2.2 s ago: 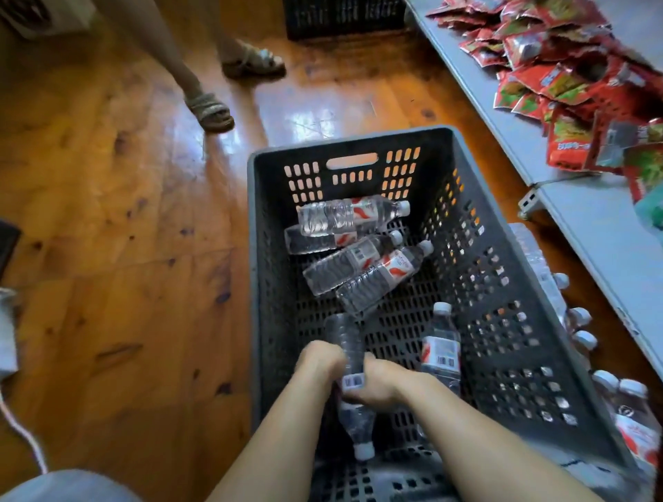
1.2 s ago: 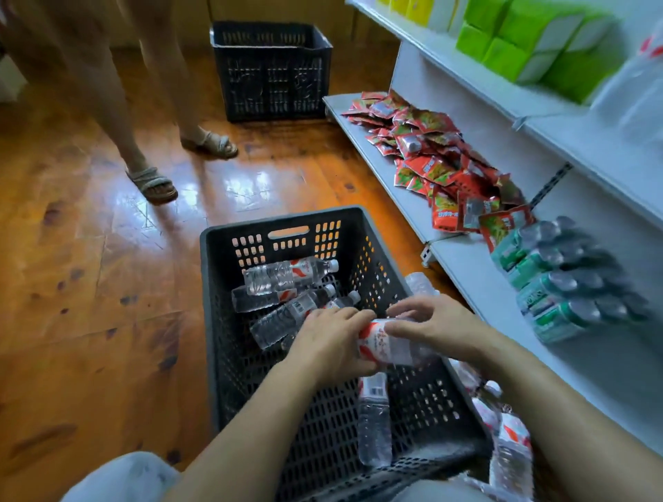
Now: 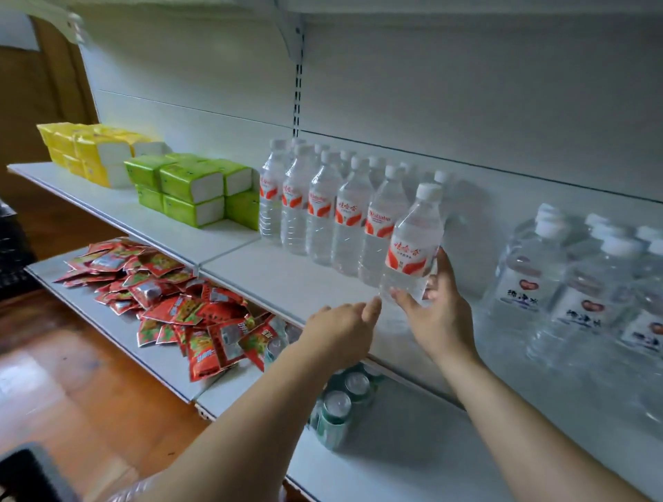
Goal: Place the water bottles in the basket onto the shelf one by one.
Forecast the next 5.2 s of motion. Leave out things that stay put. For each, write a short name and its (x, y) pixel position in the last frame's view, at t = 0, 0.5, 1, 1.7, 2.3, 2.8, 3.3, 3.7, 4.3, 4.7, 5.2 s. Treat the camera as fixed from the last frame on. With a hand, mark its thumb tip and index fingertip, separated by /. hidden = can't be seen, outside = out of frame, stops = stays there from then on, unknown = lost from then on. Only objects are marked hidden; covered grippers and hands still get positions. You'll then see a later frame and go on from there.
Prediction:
black plastic basket: (31, 479) (31, 479) (31, 479) (31, 479) outside outside outside stops
red-label water bottle: (411, 254) (419, 235) stops
red-label water bottle: outside outside outside outside outside outside outside outside outside outside (203, 220)
left hand: (373, 304)/(369, 299) (391, 337)/(366, 322) (323, 327)/(316, 302) outside outside outside outside outside outside (66, 360)/(92, 347) (212, 221)/(218, 209)
right hand: (391, 288)/(437, 246) (403, 275)/(435, 245) (352, 293)/(372, 271) outside outside outside/(54, 469) outside outside outside (48, 462)/(110, 350) (207, 271)/(249, 212)

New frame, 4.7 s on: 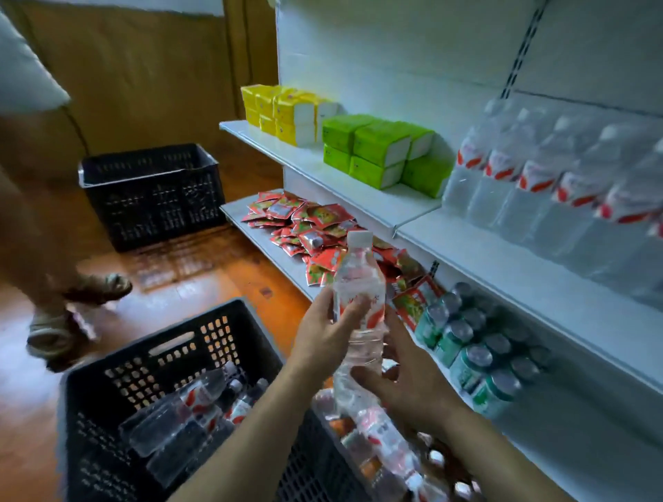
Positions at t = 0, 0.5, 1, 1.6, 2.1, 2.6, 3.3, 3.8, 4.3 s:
red-label water bottle: (358, 316) (477, 196) (455, 174) (452, 169) stops
red-label water bottle: (236, 414) (236, 414) (236, 414) (236, 414) (236, 414) (236, 414) (236, 414) (246, 439) (242, 371)
left hand: (367, 296)/(363, 288) (467, 194)/(465, 181) (436, 213)/(434, 193) (427, 231)/(435, 203) (421, 232)/(433, 201) (337, 279)/(336, 275) (223, 436)/(212, 430) (227, 443)/(233, 450) (256, 353)/(244, 365)
right hand: (352, 365)/(380, 294) (441, 238)/(489, 187) (432, 216)/(471, 186) (435, 209)/(466, 197) (440, 217)/(461, 208) (354, 287)/(355, 271) (236, 442)/(251, 418) (230, 455)/(253, 443) (232, 401)/(252, 367)

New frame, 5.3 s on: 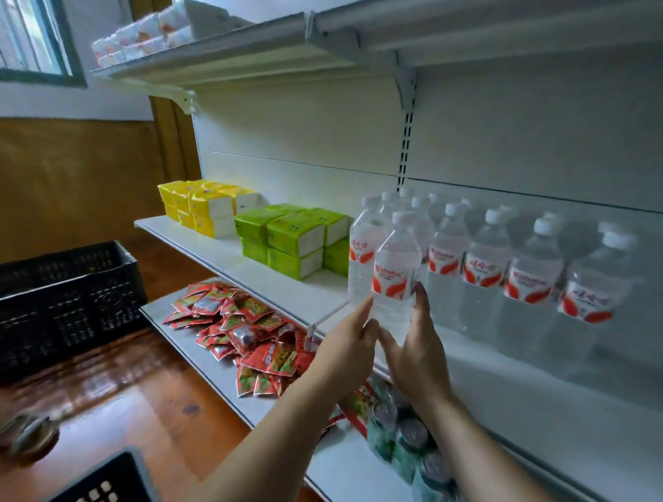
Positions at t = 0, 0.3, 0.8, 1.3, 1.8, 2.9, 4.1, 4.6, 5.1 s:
red-label water bottle: (394, 279) (394, 268) (398, 261) stops
red-label water bottle: outside outside outside outside outside outside (446, 293) (431, 275) (433, 268)
left hand: (374, 315)/(375, 288) (371, 314)/(363, 279) (358, 326)/(359, 284) (328, 356)/(321, 329) outside outside (426, 341)/(410, 307) (406, 327)/(392, 292) (403, 336)/(390, 298)
right hand: (375, 325)/(415, 282) (377, 309)/(417, 275) (376, 307)/(418, 283) (336, 354)/(359, 325) outside outside (423, 322)/(472, 277) (411, 311)/(452, 277) (413, 321)/(454, 293)

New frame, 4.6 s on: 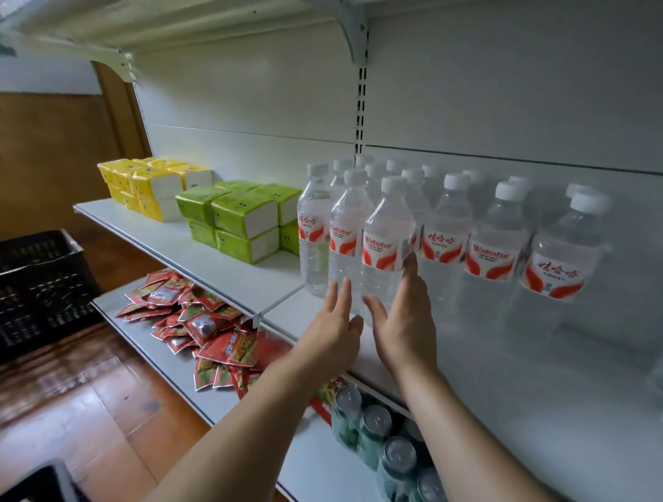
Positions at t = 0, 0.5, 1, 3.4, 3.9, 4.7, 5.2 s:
red-label water bottle: hidden hidden outside hidden (446, 284) (431, 265) (433, 263)
left hand: (359, 311)/(346, 272) (356, 322)/(344, 279) (136, 458)/(130, 446) unknown
right hand: (366, 293)/(410, 252) (369, 304)/(414, 271) (135, 465)/(165, 421) unknown

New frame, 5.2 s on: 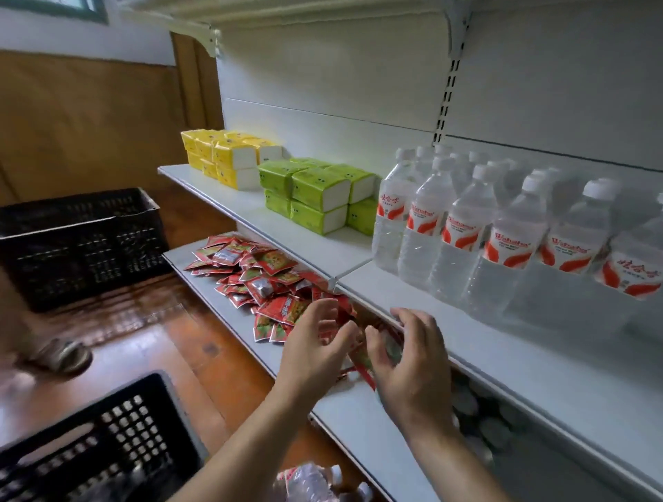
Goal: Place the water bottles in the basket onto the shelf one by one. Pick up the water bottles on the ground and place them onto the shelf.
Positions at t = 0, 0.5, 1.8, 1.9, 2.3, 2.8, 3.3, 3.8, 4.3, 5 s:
black plastic basket: (104, 450) (104, 450) (104, 450) (104, 450) (104, 450) (104, 450) (104, 450) (104, 450) (104, 450) outside
red-label water bottle: hidden outside outside (123, 487) (244, 373) (518, 285) (579, 280) (562, 269) (548, 292) (548, 292)
left hand: (356, 321)/(344, 302) (106, 464)/(106, 458) (143, 500)/(139, 474) (157, 460)/(153, 439) (257, 321)/(260, 347) (517, 252)/(503, 233) (558, 313)/(552, 267) (537, 314)/(525, 272) (447, 334)/(441, 307) outside/(232, 466)
right hand: (373, 327)/(392, 310) (124, 471)/(145, 438) outside/(152, 464) (129, 484)/(162, 433) (232, 412)/(284, 325) (475, 327)/(555, 259) (540, 313)/(604, 271) (536, 301)/(576, 285) (494, 328)/(515, 313) outside/(250, 494)

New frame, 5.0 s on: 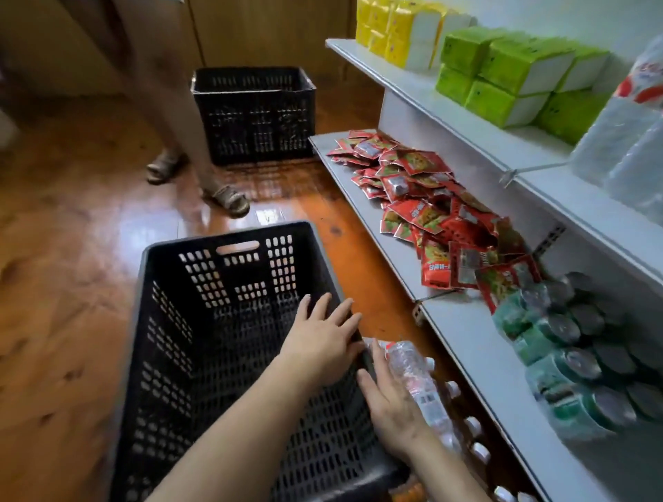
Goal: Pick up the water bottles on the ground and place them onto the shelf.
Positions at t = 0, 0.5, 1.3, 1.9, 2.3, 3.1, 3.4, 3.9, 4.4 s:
black plastic basket: (249, 367) (166, 391) outside outside outside hidden hidden hidden hidden
red-label water bottle: (423, 393) (423, 393) (423, 393) (423, 393) (423, 393) (423, 393) (427, 396) (469, 400) (609, 381)
left hand: (364, 338)/(360, 309) (313, 350)/(307, 328) (14, 446)/(49, 377) outside (111, 347)/(124, 291) (417, 393)/(433, 360) (416, 395)/(449, 361) (458, 402)/(475, 384) (597, 390)/(607, 379)
right hand: (360, 367)/(371, 333) (298, 380)/(308, 347) outside/(29, 420) outside (92, 379)/(125, 334) (447, 421)/(473, 394) (430, 429)/(455, 380) (464, 401)/(484, 375) (637, 383)/outside

